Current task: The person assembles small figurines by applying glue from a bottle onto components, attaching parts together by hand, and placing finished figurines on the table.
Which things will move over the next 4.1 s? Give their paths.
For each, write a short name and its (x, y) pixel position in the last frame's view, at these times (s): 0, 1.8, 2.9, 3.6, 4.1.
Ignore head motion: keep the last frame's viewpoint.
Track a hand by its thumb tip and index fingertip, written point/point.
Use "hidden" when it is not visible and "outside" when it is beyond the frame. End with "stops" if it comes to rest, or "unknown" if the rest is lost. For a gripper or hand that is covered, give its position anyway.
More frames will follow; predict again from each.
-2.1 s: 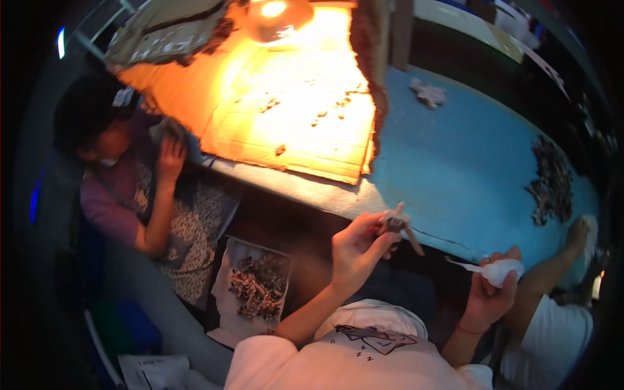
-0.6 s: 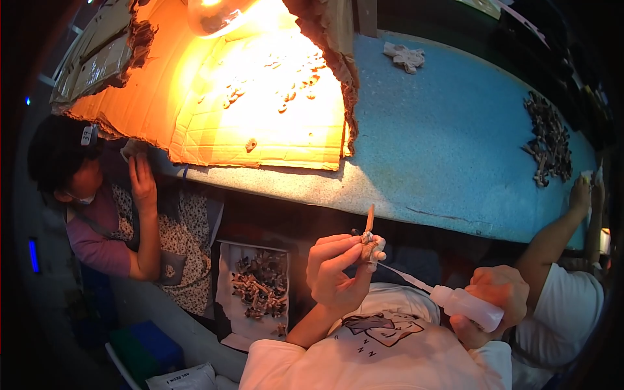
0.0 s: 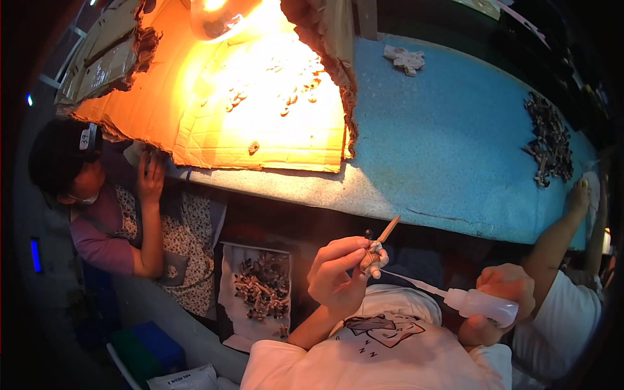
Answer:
white glue bottle with needle nozzle: (484, 306) (483, 317) (468, 329) (472, 327) (470, 321)
right hand: (464, 342)/(482, 295) (455, 336)/(476, 301) (446, 337)/(469, 311) (445, 335)/(466, 312) (445, 332)/(465, 307)

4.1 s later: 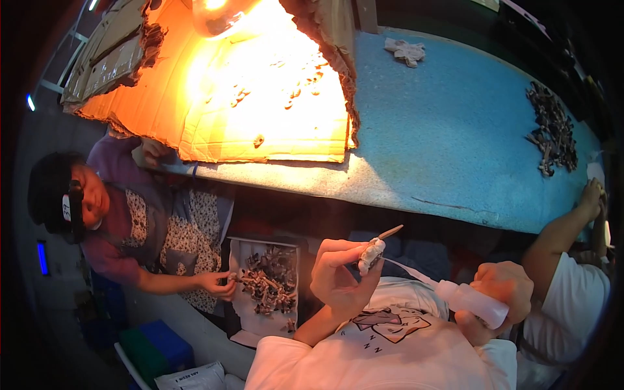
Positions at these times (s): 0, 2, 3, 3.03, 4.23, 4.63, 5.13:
white glue bottle with needle nozzle: (474, 303) (467, 113) (462, 109) stops
small figurine with sword: hidden (315, 240) (259, 266) (256, 266) (334, 240) (374, 232) (383, 234)
small gray figurine part: hidden hidden hidden hidden (374, 234) (394, 239) (400, 242)
right hand: (450, 318)/(469, 293) (462, 124)/(464, 116) (304, 94)/(313, 99) (306, 92)/(318, 97) (381, 235)/(370, 222) (406, 239)/(397, 223) (409, 243)/(404, 230)

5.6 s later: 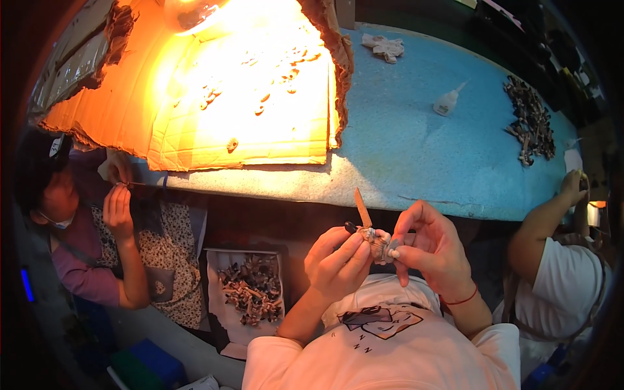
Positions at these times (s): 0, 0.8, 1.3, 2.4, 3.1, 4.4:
small figurine with sword: (373, 244) (387, 243) (395, 250) (413, 272) (410, 267) (413, 258)
small gray figurine part: (391, 251) (398, 254) (404, 262) hidden hidden hidden
left hand: (371, 241)/(367, 243) (374, 260)/(372, 228) (392, 268)/(386, 234) (408, 290)/(413, 255) (401, 284)/(409, 249) (408, 281)/(409, 230)
right hand: (398, 252)/(404, 233) (403, 255)/(408, 241) (406, 263)/(412, 253) (430, 284)/(426, 257) (425, 279)/(418, 249) (431, 279)/(434, 218)

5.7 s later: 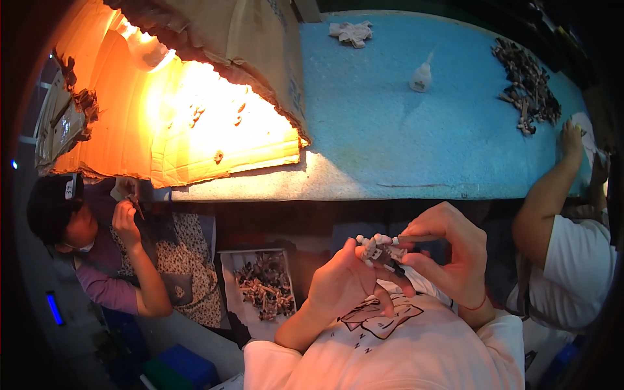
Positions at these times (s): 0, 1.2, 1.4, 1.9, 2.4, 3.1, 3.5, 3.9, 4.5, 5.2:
small figurine with sword: (380, 251) (385, 268) (381, 268) (379, 270) (386, 275) (403, 250) (414, 239) (414, 234) (410, 241) (402, 243)
left hand: (345, 239)/(401, 243) (381, 287)/(399, 249) (390, 294)/(384, 244) (382, 281)/(378, 242) (383, 286)/(381, 250) (411, 267)/(398, 224) (413, 259)/(411, 213) (408, 255)/(412, 208) (403, 257)/(403, 215) (406, 263)/(393, 223)
right hand: (404, 261)/(414, 235) (411, 274)/(421, 240) (407, 284)/(409, 234) (394, 284)/(383, 237) (402, 284)/(386, 245) (417, 257)/(409, 209) (425, 247)/(427, 193) (427, 243)/(430, 188) (421, 246)/(419, 196) (415, 254)/(412, 195)

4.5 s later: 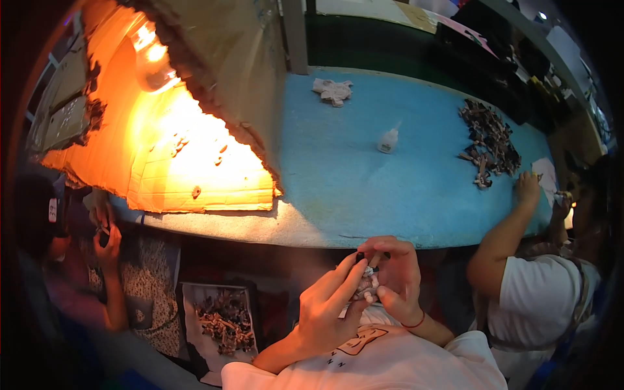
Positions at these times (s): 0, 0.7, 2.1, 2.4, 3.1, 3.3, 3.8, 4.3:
small figurine with sword: (368, 284) (361, 285) (359, 300) (353, 305) (338, 316) (337, 315) (336, 313) (337, 308)
left hand: (361, 297)/(362, 262) (364, 302)/(354, 268) (356, 309)/(358, 277) (356, 315)/(354, 280) (317, 321)/(356, 299) (306, 313)/(350, 301) (315, 318)/(351, 301) (306, 288)/(349, 305)
right hand: (377, 288)/(376, 247) (371, 294)/(371, 246) (371, 309)/(377, 268) (368, 315)/(378, 267) (349, 332)/(351, 297) (344, 331)/(349, 300) (346, 326)/(347, 297) (343, 342)/(350, 293)

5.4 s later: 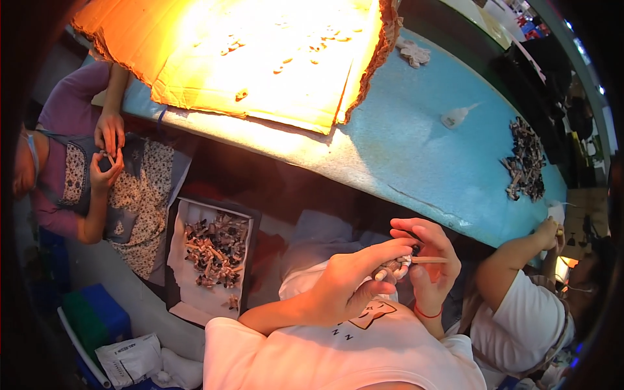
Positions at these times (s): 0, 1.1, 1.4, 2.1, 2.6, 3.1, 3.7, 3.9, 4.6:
white glue bottle with needle nozzle: (454, 117) (454, 117) (454, 117) (454, 117) (454, 117) (454, 117) (454, 117) (454, 117) (471, 138)
small figurine with sword: (395, 265) (230, 240) hidden hidden hidden hidden hidden hidden hidden
small figurine with sword: hidden hidden hidden hidden hidden (473, 222) (455, 223) (432, 200) (386, 211)
left hand: (397, 290)/(407, 248) (221, 235)/(227, 238) (220, 228)/(218, 223) (347, 229)/(356, 220) (383, 235)/(390, 225) (430, 230)/(435, 201) (434, 226)/(453, 205) (421, 213)/(432, 191) (385, 223)/(391, 208)
right hand: (405, 273)/(413, 232) (362, 250)/(357, 222) (371, 249)/(368, 223) (503, 182)/(518, 175) (470, 183)/(482, 186) (488, 215)/(471, 206) (471, 222)/(459, 206) (464, 220)/(461, 202) (464, 144)/(468, 139)

